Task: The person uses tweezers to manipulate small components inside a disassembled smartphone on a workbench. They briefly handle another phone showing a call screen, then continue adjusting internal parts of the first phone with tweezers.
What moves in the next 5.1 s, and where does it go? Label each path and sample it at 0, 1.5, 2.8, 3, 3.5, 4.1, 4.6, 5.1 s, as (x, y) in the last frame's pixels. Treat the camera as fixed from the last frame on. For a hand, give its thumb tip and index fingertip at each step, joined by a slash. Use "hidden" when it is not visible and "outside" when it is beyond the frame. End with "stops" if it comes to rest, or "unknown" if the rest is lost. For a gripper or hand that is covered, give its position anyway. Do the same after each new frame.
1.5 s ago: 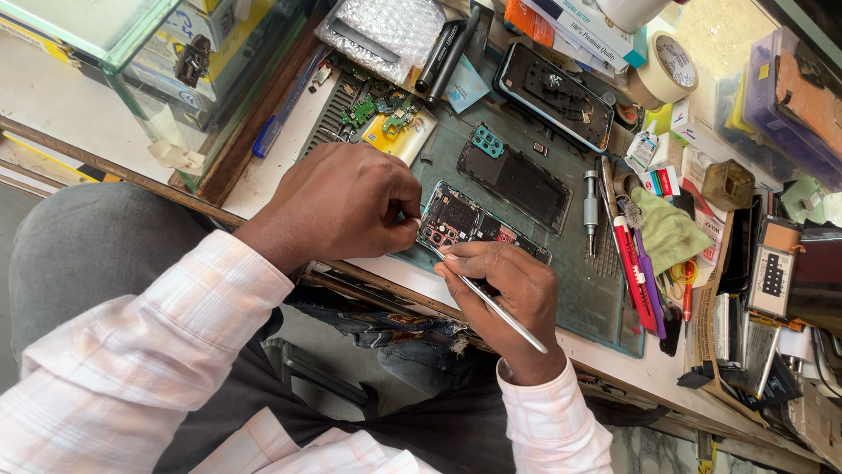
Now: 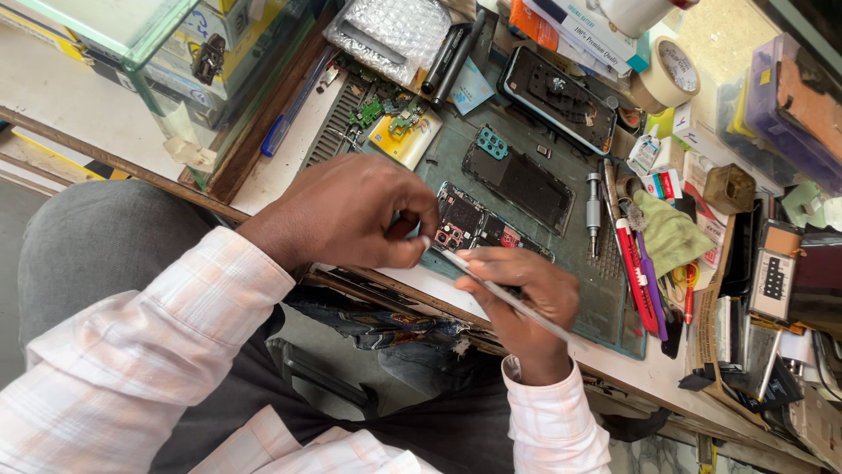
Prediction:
metal tweezers: (504, 294) hidden (511, 368) (516, 370) (501, 379) (576, 345) (570, 339) (581, 315)
black smartphone in a case: hidden hidden (75, 283) outside (41, 109) stops
left hand: (415, 246)/(415, 237) (393, 196)/(401, 190) (50, 314)/(37, 225) outside outside outside (416, 223)/(438, 200) (409, 202)/(428, 180)

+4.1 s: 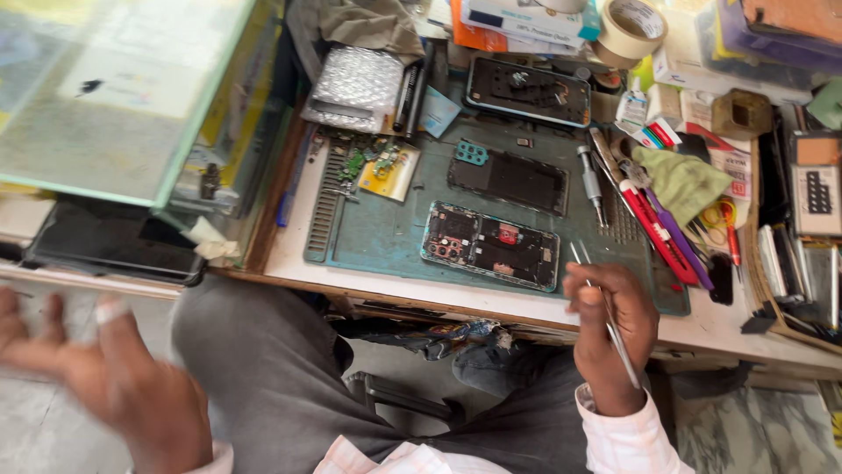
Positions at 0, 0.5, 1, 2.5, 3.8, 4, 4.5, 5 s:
metal tweezers: (606, 316) (604, 311) (613, 284) (504, 308) (506, 306) (503, 301) (506, 302) (509, 305)
left hand: (98, 306)/(2, 320) (421, 244)/(436, 218) (413, 227)/(423, 204) (416, 247)/(438, 219) stops
right hand: (585, 284)/(573, 262) (575, 288)/(591, 278) (580, 275)/(589, 260) (472, 293)/(481, 293) (470, 293)/(478, 284) stops

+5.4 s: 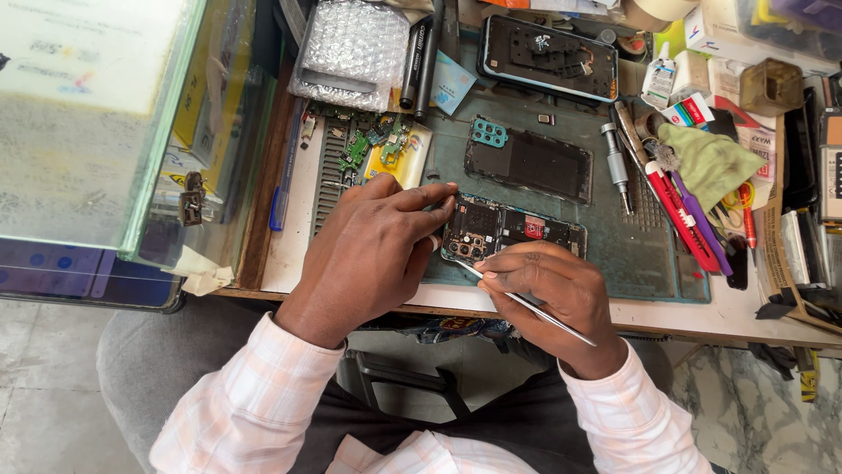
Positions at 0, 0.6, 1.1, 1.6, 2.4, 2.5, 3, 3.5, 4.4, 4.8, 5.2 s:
metal tweezers: (525, 303) (530, 305) (509, 313) (511, 312) (515, 314) (512, 313) (516, 308) (517, 300) (519, 300) (511, 304) (506, 303)
right hand: (487, 289)/(495, 282) (489, 290)/(498, 284) (474, 286)/(487, 290) (473, 288)/(487, 290) (477, 289)/(487, 285) (475, 288)/(484, 285) (479, 289)/(487, 282) (476, 285)/(488, 275) (478, 287)/(485, 278) (470, 287)/(478, 278) (466, 281)/(479, 274)

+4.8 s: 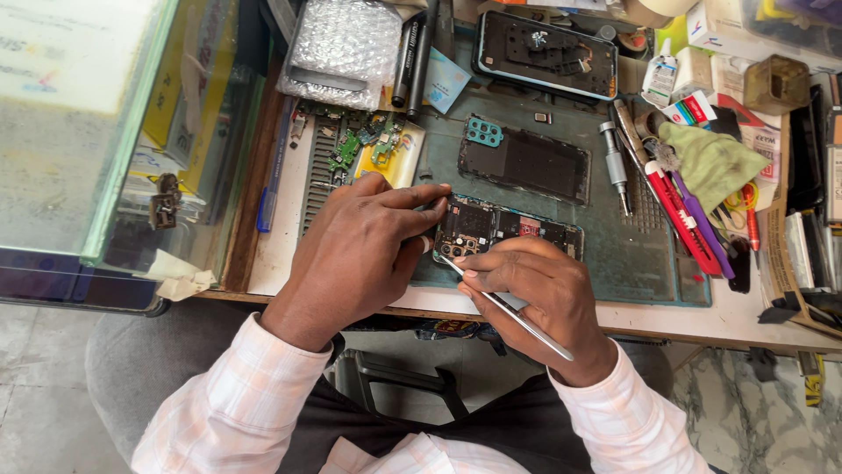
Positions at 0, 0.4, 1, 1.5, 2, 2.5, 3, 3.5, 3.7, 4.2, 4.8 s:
metal tweezers: (505, 307) (501, 306) (480, 324) (475, 325) (491, 314) (490, 325) (487, 321) (492, 323) (485, 323) (468, 321) (478, 314)
left hand: (416, 241)/(440, 207) (413, 239)/(439, 207) (421, 242)/(460, 175) (420, 242)/(455, 181) stops
right hand: (465, 289)/(472, 280) (460, 283)/(472, 276) (449, 283)/(461, 284) (445, 283)/(458, 285) (452, 279)/(464, 275) (454, 288)/(468, 286) (452, 282)/(462, 279) (451, 286)/(463, 284) (448, 283)/(460, 283) (439, 276)/(451, 279) (448, 269)/(459, 270)

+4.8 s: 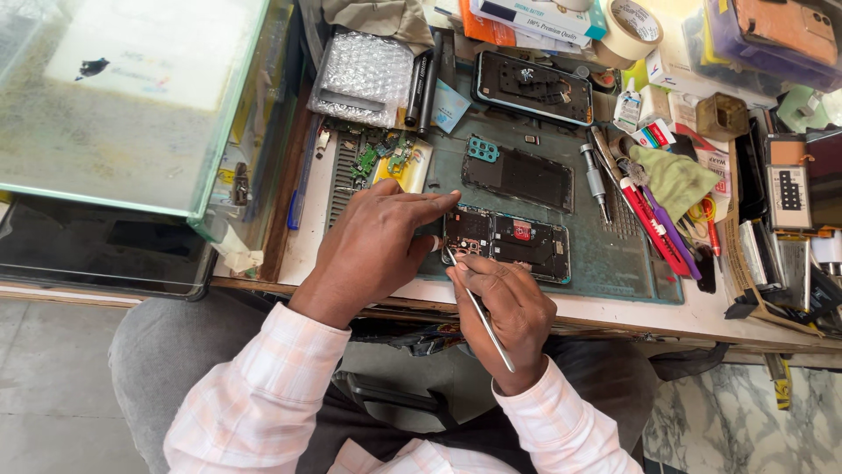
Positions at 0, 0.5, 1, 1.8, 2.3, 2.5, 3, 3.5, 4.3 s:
metal tweezers: (480, 311) (493, 318) (483, 317) (503, 287) (523, 333) (537, 356) (573, 316) (582, 314) (555, 317)
left hand: (425, 241)/(455, 194) (425, 242)/(454, 195) (426, 242)/(455, 198) (426, 244)/(456, 200) (442, 292)/(447, 281) (426, 321)/(447, 312) (427, 346)/(438, 331) (425, 280)/(437, 260) (415, 253)/(422, 231)
right hand: (452, 271)/(463, 270) (458, 284)/(472, 280) (450, 280)/(459, 277) (466, 256)/(476, 245) (467, 315)/(487, 301) (486, 347)/(506, 334) (532, 301)/(545, 287) (534, 299)/(541, 282) (507, 303)/(512, 295)

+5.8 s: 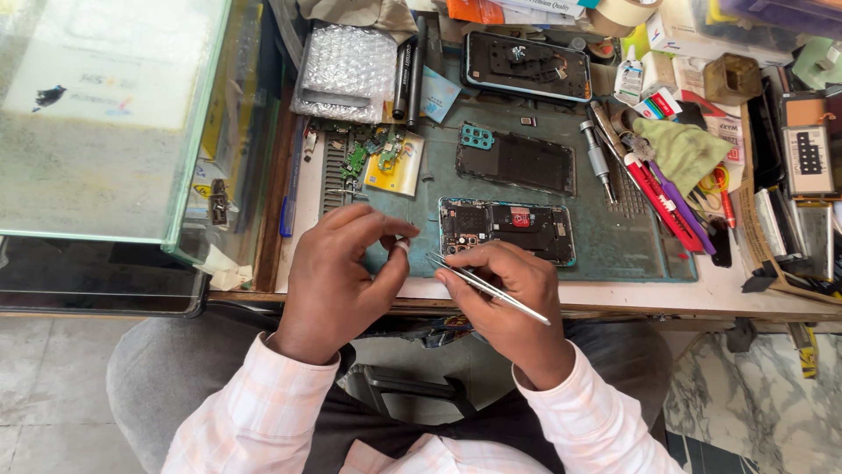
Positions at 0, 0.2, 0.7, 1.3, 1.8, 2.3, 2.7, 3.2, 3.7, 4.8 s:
metal tweezers: (488, 288) (489, 288) (496, 292) (509, 292) (525, 324) (511, 333) (535, 317) (671, 292) (643, 295) (619, 307)
left hand: (399, 250)/(409, 234) (404, 243)/(406, 229) (411, 228)/(410, 219) (419, 245)/(417, 241) (423, 303)/(434, 298) (421, 336)/(421, 326) (417, 344)/(412, 327) (422, 309)/(425, 297) (397, 243)/(388, 234) (506, 261)/(502, 200)
right hand: (440, 275)/(450, 260) (441, 273)/(453, 258) (447, 275)/(455, 265) (459, 279)/(468, 268) (477, 336)/(487, 322) (462, 350)/(469, 334) (489, 328)/(501, 313) (627, 266)/(640, 258) (598, 274)/(610, 264) (583, 284)/(597, 271)

